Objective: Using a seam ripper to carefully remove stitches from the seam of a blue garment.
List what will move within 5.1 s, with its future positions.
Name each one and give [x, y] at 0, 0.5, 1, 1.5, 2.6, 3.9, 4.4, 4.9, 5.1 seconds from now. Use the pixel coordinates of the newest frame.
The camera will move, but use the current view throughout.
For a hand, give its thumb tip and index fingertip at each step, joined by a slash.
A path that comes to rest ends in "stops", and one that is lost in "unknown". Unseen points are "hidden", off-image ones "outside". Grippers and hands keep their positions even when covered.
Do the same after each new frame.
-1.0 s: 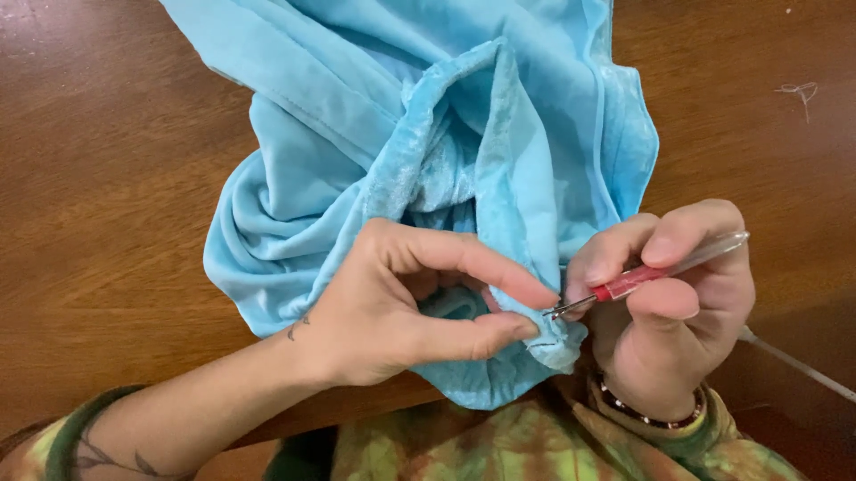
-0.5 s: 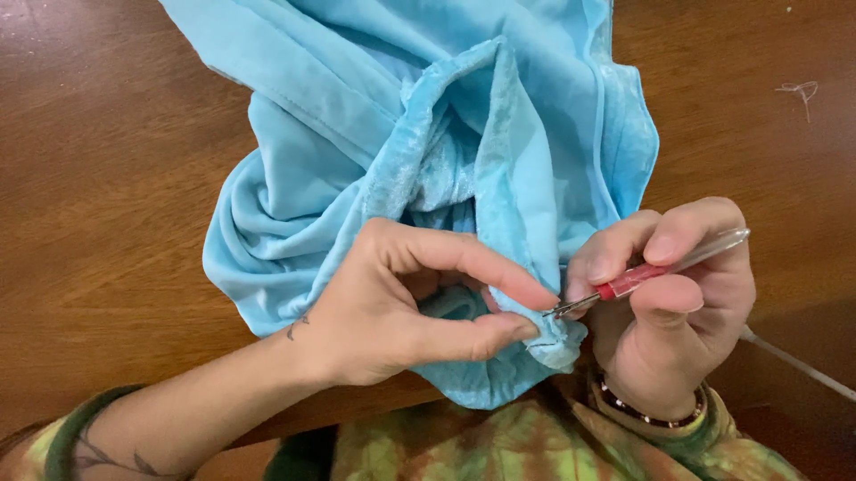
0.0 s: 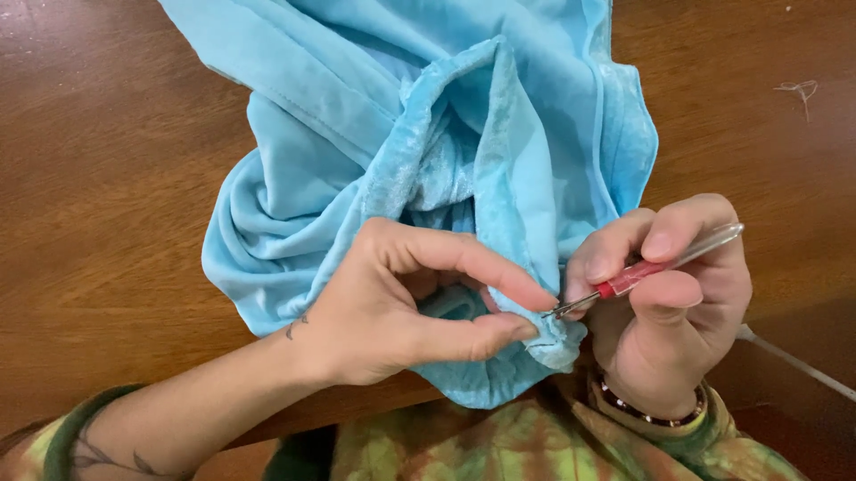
red and clear seam ripper: [643, 270] [650, 277] [650, 277] [650, 280] [625, 273] [664, 309] [670, 312] [666, 309] [662, 297]
left hand: [526, 329]/[544, 301] [524, 329]/[542, 301] [523, 328]/[541, 300] [523, 328]/[541, 300] [524, 331]/[543, 301] [524, 311]/[544, 264] [524, 319]/[544, 265] stops
right hand: [668, 285]/[654, 255] [675, 294]/[662, 255] [672, 290]/[663, 257] [672, 298]/[663, 262] [660, 271]/[630, 254] [671, 324]/[691, 287] [674, 327]/[689, 289] [665, 323]/[681, 286] [669, 317]/[682, 276]

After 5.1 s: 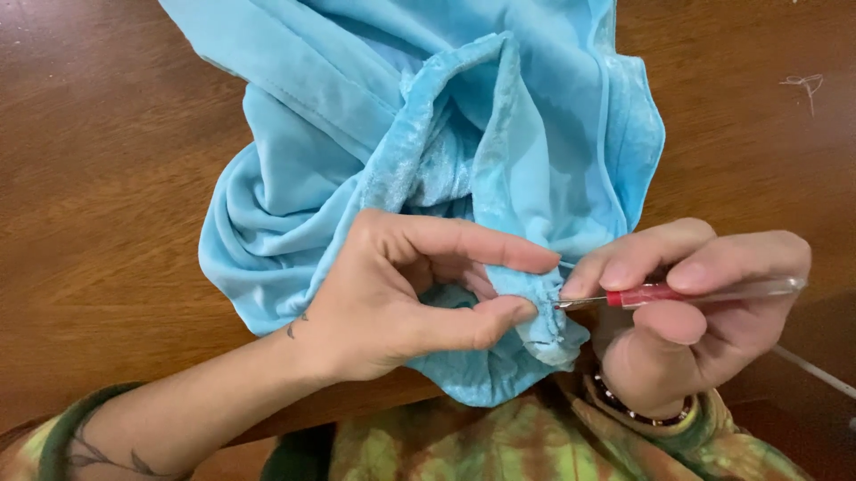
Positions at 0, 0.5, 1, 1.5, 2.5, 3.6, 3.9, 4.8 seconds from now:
light blue velour garment: [435, 176] [435, 178] [432, 182] [434, 181] [435, 183] [432, 184] [437, 189] [444, 195]
red and clear seam ripper: [666, 294] [632, 258] [590, 254] [663, 274] [667, 297] [613, 295] [642, 286] [627, 325]
left hand: [526, 318]/[546, 264] [529, 321]/[546, 268] [529, 333]/[551, 281] [526, 335]/[547, 279] [526, 333]/[547, 277] [513, 274]/[525, 229] [525, 295]/[536, 238] [539, 324]/[552, 242]
right hand: [674, 314]/[686, 273] [658, 256]/[639, 240] [615, 226]/[586, 238] [682, 261]/[675, 253] [691, 310]/[688, 274] [587, 314]/[598, 305] [679, 280]/[646, 269] [604, 287]/[565, 294]

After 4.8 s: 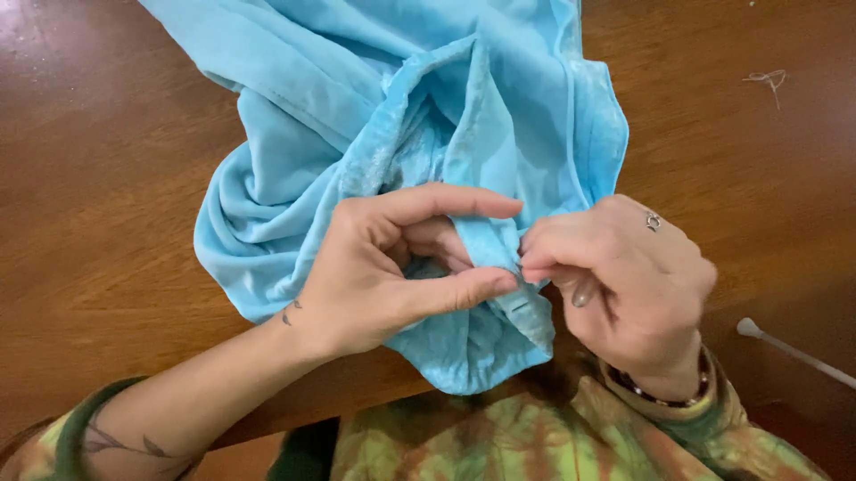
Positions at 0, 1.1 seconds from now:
right hand: [560, 250]/[531, 265] [535, 277]/[523, 256]

